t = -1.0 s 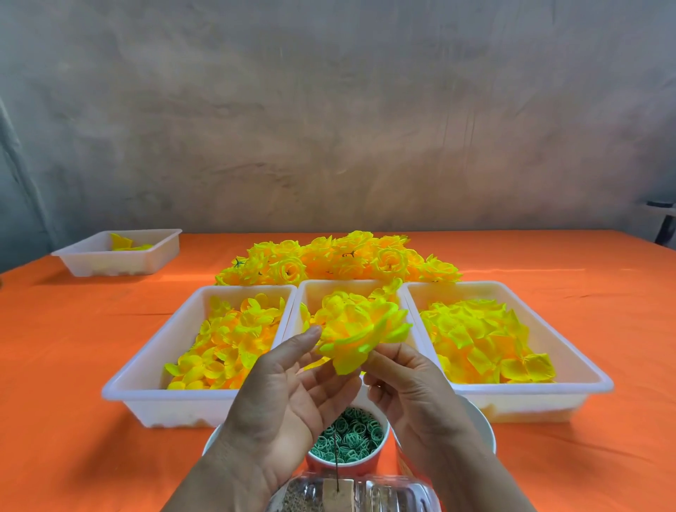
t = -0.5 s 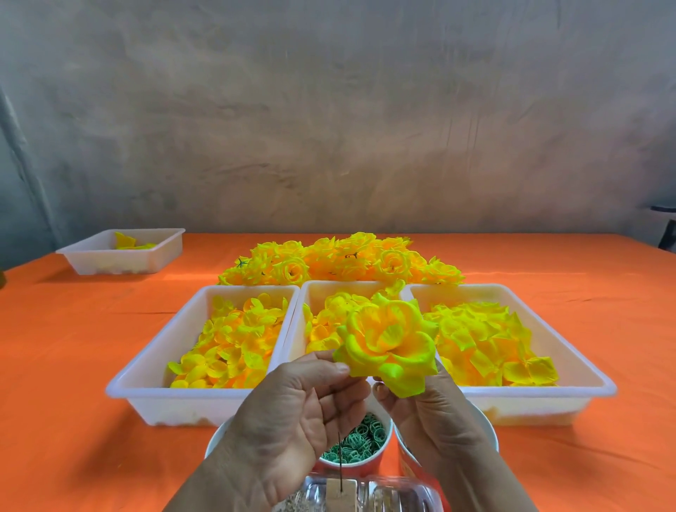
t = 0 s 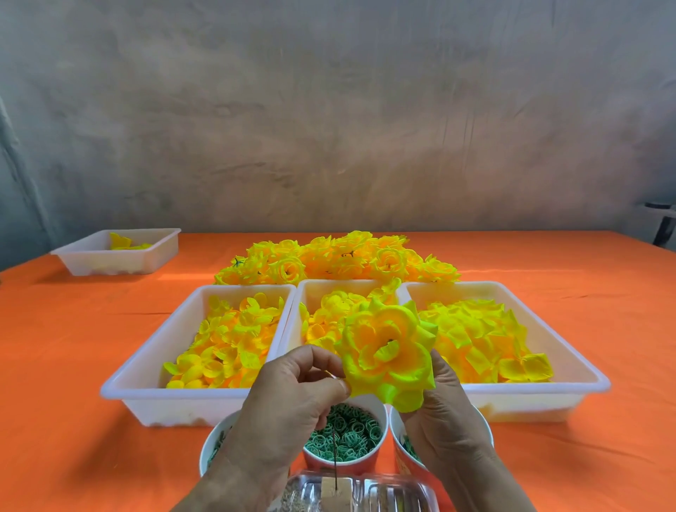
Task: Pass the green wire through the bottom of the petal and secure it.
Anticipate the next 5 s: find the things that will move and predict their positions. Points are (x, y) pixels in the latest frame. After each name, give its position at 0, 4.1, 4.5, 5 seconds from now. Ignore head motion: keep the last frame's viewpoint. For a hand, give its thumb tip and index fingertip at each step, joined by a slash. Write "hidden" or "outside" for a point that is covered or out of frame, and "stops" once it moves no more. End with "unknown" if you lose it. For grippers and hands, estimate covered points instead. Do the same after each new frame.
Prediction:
yellow fabric rose: (387, 353) (370, 377) (369, 375) (366, 369)
left hand: (349, 386)/(351, 379) (360, 375)/(358, 366) (372, 369)/(373, 355) (336, 336)/(332, 353)

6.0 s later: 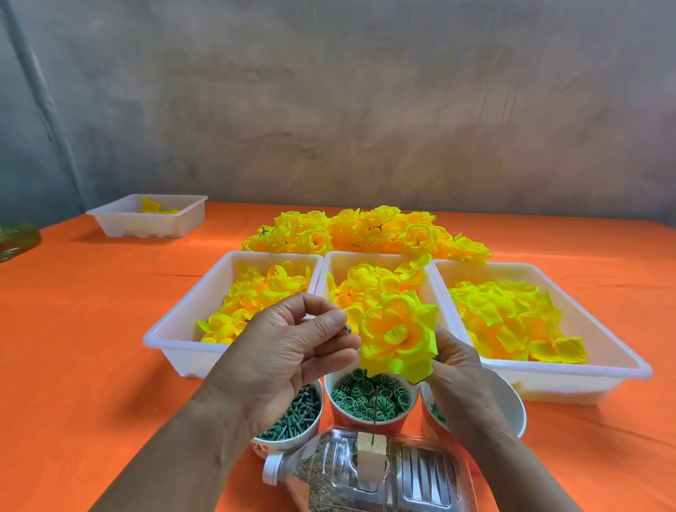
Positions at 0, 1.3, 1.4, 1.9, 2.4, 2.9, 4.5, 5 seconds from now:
yellow fabric rose: (397, 336) (394, 337) (394, 338) (396, 338) (407, 335) (401, 349) (384, 359) (388, 361)
small green plastic pin: (348, 330) hidden hidden hidden hidden (373, 439) stops
left hand: (345, 320)/(343, 319) (379, 360)/(379, 374) (383, 361)/(382, 372) (407, 379)/(390, 390) (390, 457)/(394, 431) (377, 320)/(372, 315) (376, 317)/(376, 308) (391, 328)/(391, 323)
right hand: (389, 358)/(391, 334) (388, 357)/(390, 344) (388, 359)/(390, 344) (391, 358)/(388, 338) (407, 357)/(403, 355) (407, 362)/(384, 341) (384, 362)/(374, 348) (385, 354)/(375, 336)

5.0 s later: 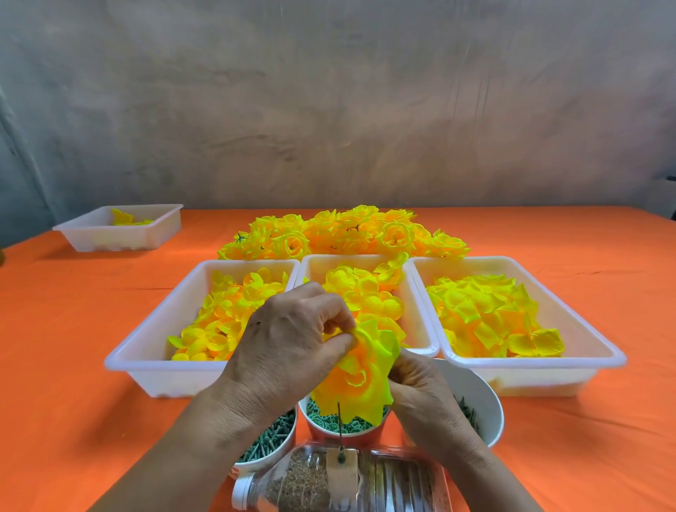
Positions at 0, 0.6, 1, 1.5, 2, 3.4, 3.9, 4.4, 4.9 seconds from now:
yellow fabric rose: (355, 372) (355, 370) (359, 368) (358, 365) (362, 361) (368, 348) (367, 346) (373, 346) (372, 332)
left hand: (357, 337)/(356, 331) (347, 333)/(333, 330) (355, 325)/(325, 336) (348, 318)/(342, 322) (346, 331)/(332, 338) (342, 346)/(331, 348) (338, 331)/(326, 358) (340, 331)/(336, 340) (339, 311)/(339, 317)
right hand: (353, 364)/(342, 346) (357, 370)/(344, 353) (347, 372)/(342, 348) (357, 366)/(345, 356) (357, 382)/(348, 349) unknown

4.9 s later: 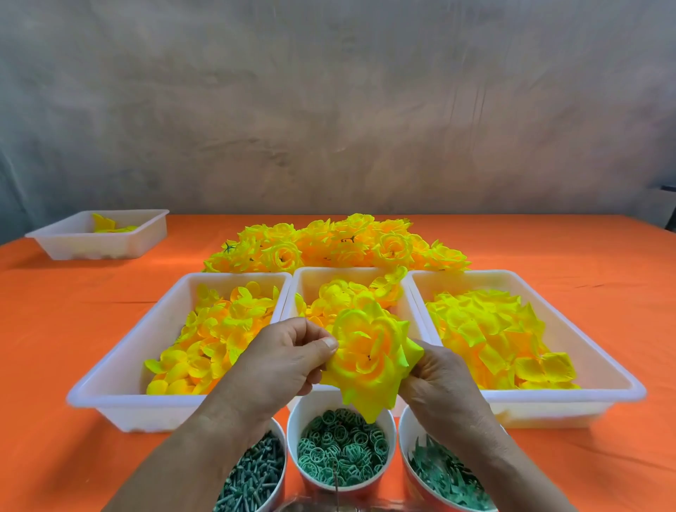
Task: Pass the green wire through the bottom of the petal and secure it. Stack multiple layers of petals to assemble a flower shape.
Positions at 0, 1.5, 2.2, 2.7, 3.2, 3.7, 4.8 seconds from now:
yellow fabric rose: (370, 358) (414, 249) stops
left hand: (334, 341)/(334, 349) (310, 345)/(307, 338) (273, 345)/(269, 352) (253, 461)/(257, 460) (267, 454)/(264, 458) (270, 438)/(258, 447) (276, 397)/(285, 413)
right hand: (366, 365)/(365, 365) (422, 255)/(421, 257) (357, 391)/(347, 398) (325, 436)/(315, 439) (327, 439)/(326, 448) (329, 438)/(330, 451) (299, 428)/(292, 412)

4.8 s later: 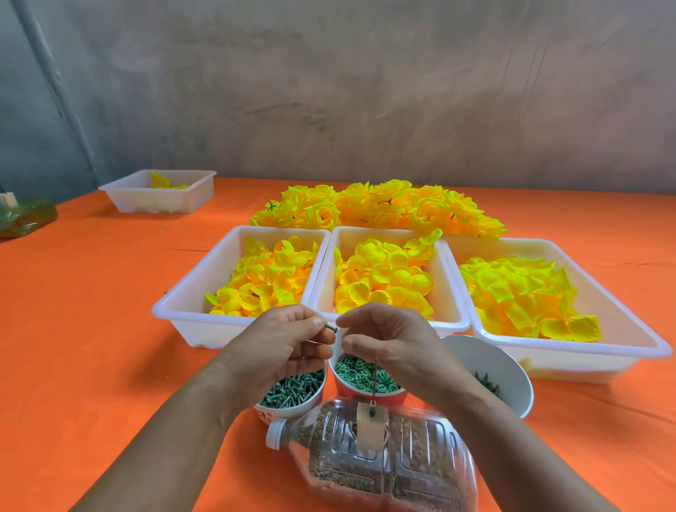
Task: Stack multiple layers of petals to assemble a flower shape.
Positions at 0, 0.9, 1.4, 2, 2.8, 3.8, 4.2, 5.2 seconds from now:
small green plastic pin: (331, 327) (381, 318) (375, 320) (378, 341) (376, 356) hidden hidden hidden
left hand: (323, 318)/(331, 330) (377, 332)/(377, 326) (371, 318)/(372, 320) (377, 406)/(380, 388) (384, 396)/(377, 391) (377, 382)/(376, 365) (380, 381)/(375, 371) (274, 277)/(274, 282)
right hand: (342, 343)/(337, 328) (379, 328)/(371, 317) (375, 327)/(371, 330) (379, 358)/(371, 349) (376, 373)/(367, 365) (367, 405)/(371, 410) (363, 409)/(371, 412) (353, 361)/(350, 359)

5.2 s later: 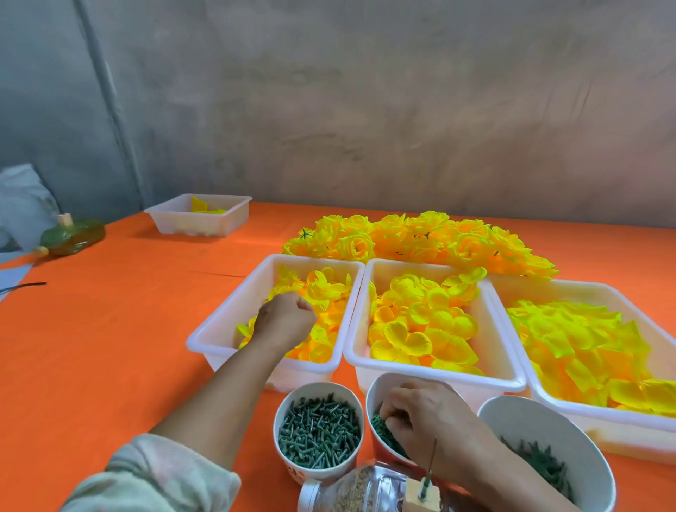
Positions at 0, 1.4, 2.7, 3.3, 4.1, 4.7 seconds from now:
yellow four-lobed petal layer: hidden (323, 311) (402, 371) (428, 414) (434, 441) (435, 458)
left hand: (309, 313)/(309, 319) (315, 307)/(307, 297) (393, 353)/(393, 333) (431, 405)/(410, 355) (439, 436)/(420, 375) (439, 470)/(426, 393)
right hand: (394, 416)/(388, 412) (389, 406)/(395, 409) (448, 372)/(420, 371) (415, 394)/(416, 371) (423, 428)/(441, 421) (443, 438)/(443, 437)

